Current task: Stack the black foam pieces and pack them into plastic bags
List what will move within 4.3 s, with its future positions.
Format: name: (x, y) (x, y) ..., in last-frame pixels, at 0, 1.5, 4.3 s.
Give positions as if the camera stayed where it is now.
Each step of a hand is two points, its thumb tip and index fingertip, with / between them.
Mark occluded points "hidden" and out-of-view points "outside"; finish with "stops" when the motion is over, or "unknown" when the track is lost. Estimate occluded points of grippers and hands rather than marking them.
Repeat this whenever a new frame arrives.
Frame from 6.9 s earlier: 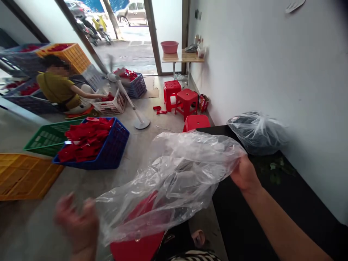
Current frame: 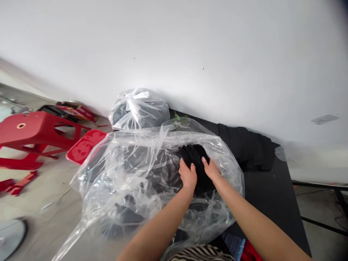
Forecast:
clear plastic bag: (155, 185) (168, 177) (174, 163)
stack of black foam pieces: (196, 167) (201, 157) (198, 157)
left hand: (190, 164)/(182, 158) (166, 188)/(169, 188) (258, 137)/(240, 131)
right hand: (204, 156)/(206, 153) (196, 167)/(192, 160) (268, 142)/(255, 142)

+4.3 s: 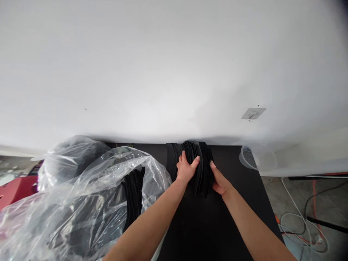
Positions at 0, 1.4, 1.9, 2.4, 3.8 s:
stack of black foam pieces: (199, 168) outside (76, 260) (102, 227) (115, 218)
left hand: (198, 158)/(184, 152) outside/(70, 205) outside/(52, 234) (84, 224)/(87, 213) (182, 166)/(177, 160)

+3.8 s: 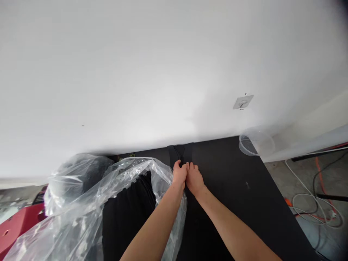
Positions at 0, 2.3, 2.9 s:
clear plastic bag: (103, 217) outside outside
thin bunch of black foam pieces: (179, 157) hidden (98, 249)
left hand: (186, 165)/(180, 160) outside/(78, 248) outside

